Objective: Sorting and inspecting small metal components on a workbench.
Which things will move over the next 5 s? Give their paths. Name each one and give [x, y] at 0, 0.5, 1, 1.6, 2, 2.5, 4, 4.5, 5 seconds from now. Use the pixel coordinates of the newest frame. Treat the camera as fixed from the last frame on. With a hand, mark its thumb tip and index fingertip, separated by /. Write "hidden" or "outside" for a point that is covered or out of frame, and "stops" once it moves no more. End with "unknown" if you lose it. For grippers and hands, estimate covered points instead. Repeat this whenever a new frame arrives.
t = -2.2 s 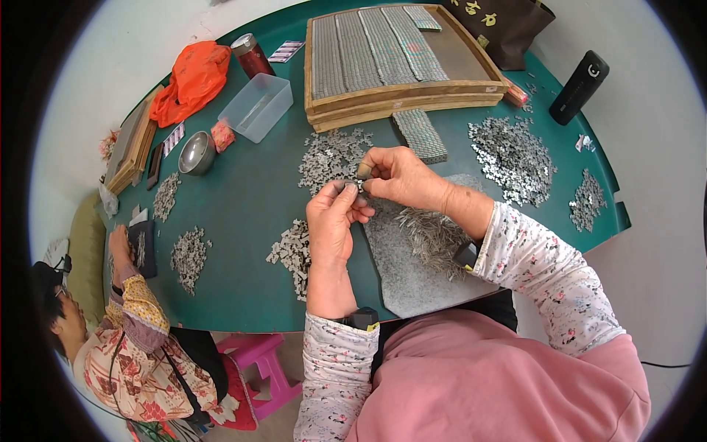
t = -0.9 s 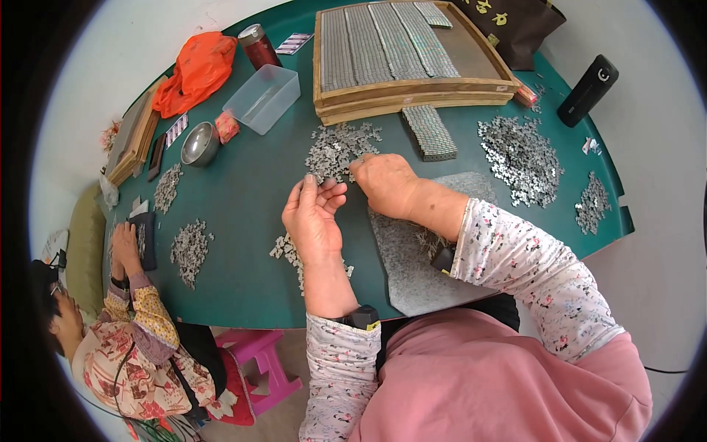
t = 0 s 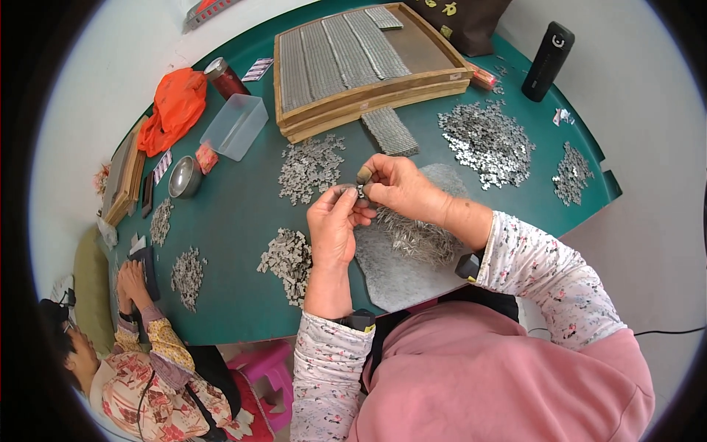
metal link watch band segment: [352, 190] [382, 191] [385, 182] [396, 186] [412, 194] [411, 193] [383, 184] stops
left hand: [351, 188]/[356, 188] [388, 190]/[391, 191] [387, 184]/[393, 183] [397, 188]/[403, 187] [415, 197]/[419, 195] [414, 196]/[419, 196] [384, 185]/[390, 185] stops
right hand: [365, 190]/[360, 183] [397, 195]/[394, 186] [448, 188]/[445, 184] [432, 199]/[432, 191] [428, 186]/[429, 186] [429, 189]/[431, 186] [440, 209]/[434, 201] [449, 252]/[440, 226] [458, 255]/[452, 240]

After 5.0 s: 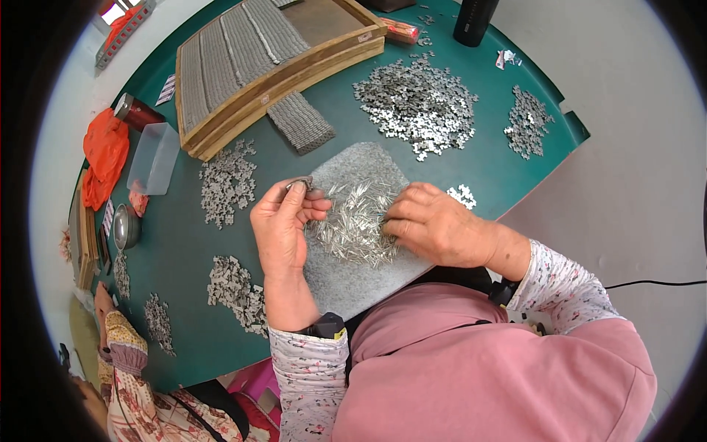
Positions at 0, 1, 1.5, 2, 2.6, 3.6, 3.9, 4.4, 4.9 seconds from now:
metal link watch band segment: [299, 181] [342, 191] [345, 193] [341, 194] [320, 181] [324, 182] [324, 180] [338, 186] [343, 190]
left hand: [300, 184]/[308, 180] [346, 195]/[353, 190] [349, 198]/[355, 190] [348, 196]/[352, 191] [315, 183]/[326, 178] [323, 183]/[333, 183] [323, 183]/[333, 183] [343, 189]/[350, 187] [347, 192]/[355, 188]
right hand: [404, 244]/[393, 229] [375, 180]/[372, 175] [362, 187]/[360, 184] [363, 188]/[362, 179] [336, 192]/[325, 171] [394, 180]/[389, 172] [388, 187]/[395, 178] [369, 174]/[374, 168] [357, 178]/[364, 173]

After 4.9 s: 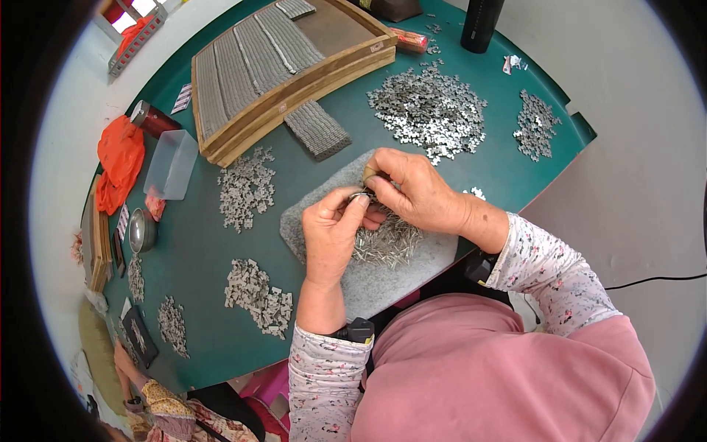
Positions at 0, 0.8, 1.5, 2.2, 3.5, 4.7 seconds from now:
metal link watch band segment: [360, 194] [378, 210] [371, 206] [358, 195] [373, 201] [367, 200]
left hand: [364, 196]/[371, 192] [384, 212]/[385, 214] [369, 203]/[378, 199] [361, 196]/[365, 199] [377, 204]/[383, 210] [355, 199]/[368, 200]
right hand: [373, 182]/[380, 178] [397, 211]/[401, 201] [382, 223]/[374, 195] [388, 172]/[383, 165] [389, 193]/[376, 181] [375, 211]/[368, 190]

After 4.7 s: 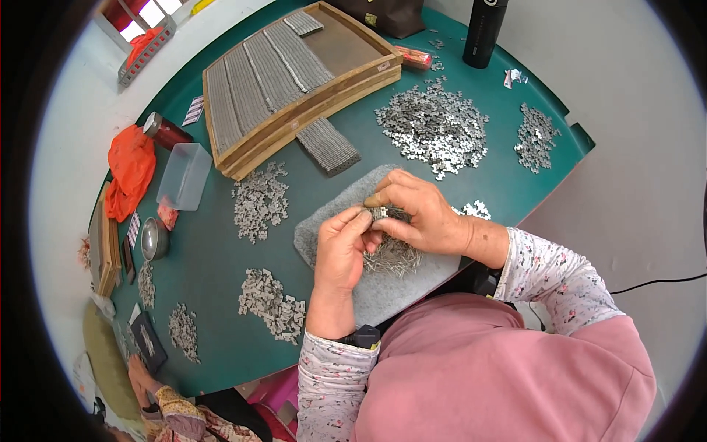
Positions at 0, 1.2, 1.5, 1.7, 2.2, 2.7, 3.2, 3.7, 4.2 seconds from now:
metal link watch band segment: [376, 213] [270, 215] [246, 219] [248, 216] [255, 219] [275, 211] [324, 204] [321, 197] [336, 202]
left hand: [365, 212]/[377, 213] [261, 209]/[274, 212] [223, 226]/[251, 219] [229, 223]/[254, 218] [260, 209]/[264, 213] [281, 205]/[285, 204] [332, 201]/[337, 199] [327, 197]/[333, 194] [342, 201]/[345, 196]
right hand: [384, 223]/[377, 204] [319, 197]/[314, 183] [291, 202]/[294, 192] [293, 199]/[293, 189] [332, 202]/[330, 197] [318, 203]/[315, 195] [348, 198]/[345, 190] [386, 183]/[378, 176] [393, 200]/[391, 195]

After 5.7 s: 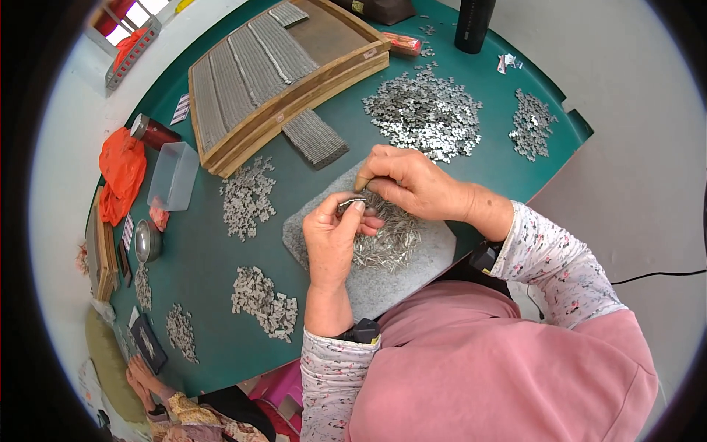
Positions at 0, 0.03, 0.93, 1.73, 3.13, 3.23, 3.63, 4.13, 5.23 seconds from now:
metal link watch band segment: [351, 201] [352, 201] [357, 204] [346, 204] [349, 205] [347, 204] [334, 194] [329, 199] [339, 198]
left hand: [359, 202]/[365, 196] [359, 202]/[365, 196] [364, 205]/[369, 201] [349, 205]/[356, 197] [346, 197]/[351, 203] [346, 197]/[350, 202] [338, 193]/[343, 193] [337, 193]/[340, 196] [351, 195]/[354, 194]
right hand: [375, 183]/[367, 178] [376, 185]/[368, 179] [378, 195]/[367, 184] [364, 214]/[357, 195] [365, 214]/[367, 196] [371, 203]/[368, 185] [399, 142]/[397, 138] [388, 171]/[389, 165] [392, 178]/[389, 170]

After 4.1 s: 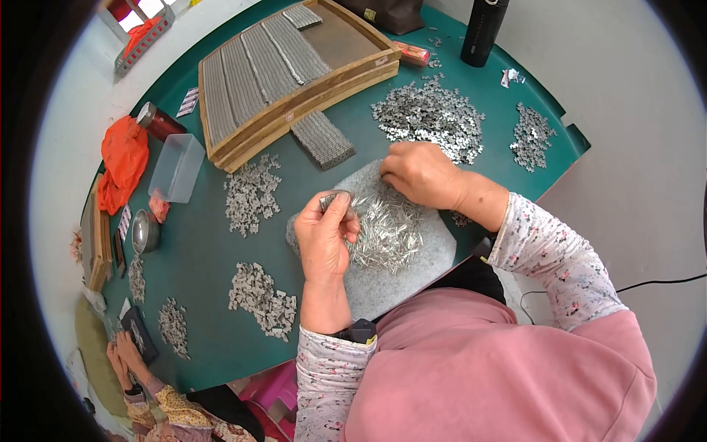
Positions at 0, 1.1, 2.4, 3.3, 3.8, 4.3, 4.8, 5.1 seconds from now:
metal link watch band segment: [335, 199] [344, 198] [347, 199] [351, 202] [365, 206] [353, 203] stops
left hand: [344, 193]/[346, 196] [356, 196]/[359, 195] [352, 198]/[359, 197] [362, 201]/[366, 198] [376, 206]/[379, 201] [369, 203]/[373, 202] stops
right hand: [392, 176]/[394, 169] [396, 182]/[394, 174] [444, 174]/[439, 172] [428, 179]/[425, 169] [395, 205]/[384, 193] [404, 192]/[395, 179] [413, 187]/[407, 181] [405, 191]/[399, 184]

